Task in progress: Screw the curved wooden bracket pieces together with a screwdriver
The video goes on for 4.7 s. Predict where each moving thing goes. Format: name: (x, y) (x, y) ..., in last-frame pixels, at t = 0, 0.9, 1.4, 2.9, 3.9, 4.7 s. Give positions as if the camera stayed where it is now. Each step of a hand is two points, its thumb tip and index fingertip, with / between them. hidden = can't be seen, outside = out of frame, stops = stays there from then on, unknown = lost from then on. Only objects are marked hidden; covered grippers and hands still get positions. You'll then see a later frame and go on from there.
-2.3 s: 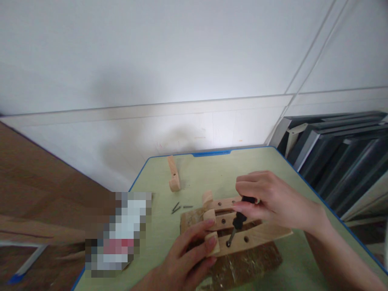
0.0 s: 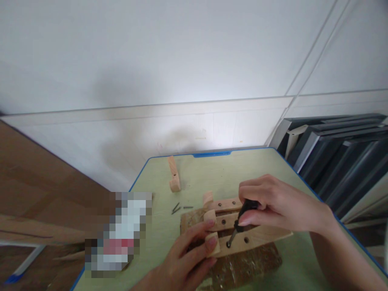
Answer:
right hand: (240, 227)/(254, 217) (257, 223)/(233, 223) (238, 215)/(242, 212) (258, 217)/(228, 212) (241, 212)/(251, 212) (242, 220)/(238, 220)

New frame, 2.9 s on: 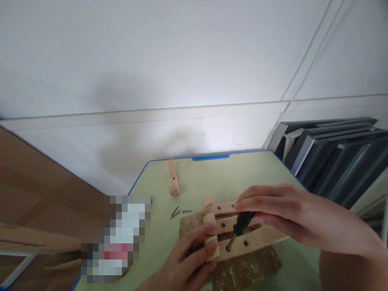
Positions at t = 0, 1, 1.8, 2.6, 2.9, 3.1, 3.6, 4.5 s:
right hand: (256, 219)/(227, 215) (240, 214)/(249, 215) (241, 222)/(237, 222) (252, 231)/(237, 224) (245, 216)/(248, 215) (243, 213)/(257, 213) (235, 210)/(254, 210) (255, 240)/(241, 233)

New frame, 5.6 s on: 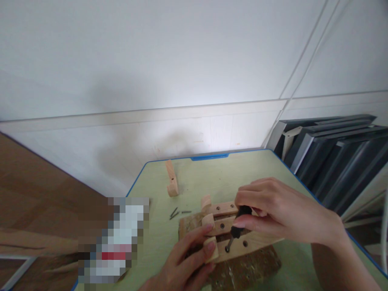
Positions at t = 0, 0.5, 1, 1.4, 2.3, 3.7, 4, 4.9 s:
black-handled screwdriver: (237, 228) (238, 231) (240, 226) (240, 223) (240, 230) (238, 225) (240, 226) (242, 219)
right hand: (236, 225)/(249, 220) (259, 226)/(233, 224) (250, 224)/(243, 222) (239, 214)/(251, 215) (256, 228)/(234, 226) (245, 229)/(232, 217) (255, 220)/(233, 218) (240, 204)/(258, 208)

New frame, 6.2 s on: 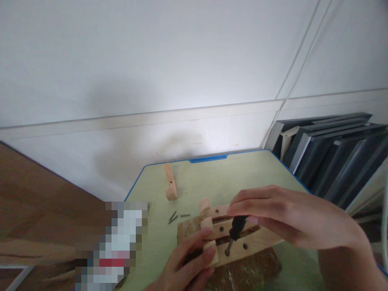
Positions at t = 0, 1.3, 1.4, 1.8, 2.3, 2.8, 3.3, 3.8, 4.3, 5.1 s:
right hand: (255, 221)/(222, 220) (238, 236)/(252, 224) (238, 236)/(242, 226) (248, 228)/(227, 228) (244, 243)/(242, 228) (241, 244)/(254, 225) (237, 231)/(250, 223) (237, 226)/(250, 221) (237, 225)/(250, 220) (244, 241)/(233, 230)

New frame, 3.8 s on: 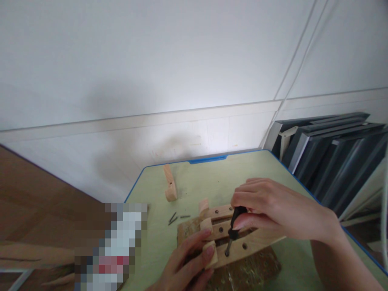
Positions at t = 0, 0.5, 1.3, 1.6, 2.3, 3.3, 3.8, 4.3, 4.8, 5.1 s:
black-handled screwdriver: (234, 228) (234, 229) (237, 231) (237, 233) (239, 234) (237, 232) (238, 232) (237, 232) (237, 230) (236, 228)
right hand: (235, 226)/(247, 221) (235, 225)/(248, 220) (241, 239)/(231, 229) (246, 231)/(233, 232) (248, 261)/(243, 236) (242, 244)/(236, 231) (244, 246)/(231, 229) (245, 241)/(235, 232) (239, 236)/(256, 223) (237, 229)/(250, 221)

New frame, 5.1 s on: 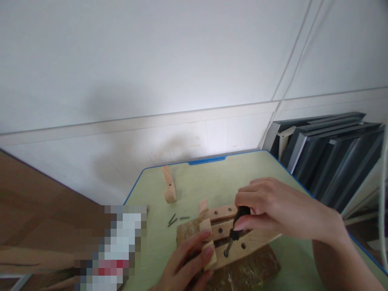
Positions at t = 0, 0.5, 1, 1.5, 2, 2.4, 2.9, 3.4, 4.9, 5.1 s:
black-handled screwdriver: (235, 229) (238, 236) (235, 234) (235, 222) (232, 231) (236, 236) (238, 233) (238, 233) (238, 236) (233, 232)
right hand: (236, 229)/(249, 221) (254, 235)/(236, 232) (245, 236)/(232, 227) (233, 204)/(247, 207) (237, 233)/(226, 220) (248, 234)/(230, 231) (243, 241)/(244, 232) (238, 229)/(253, 221) (243, 247)/(239, 235) (238, 236)/(237, 228)

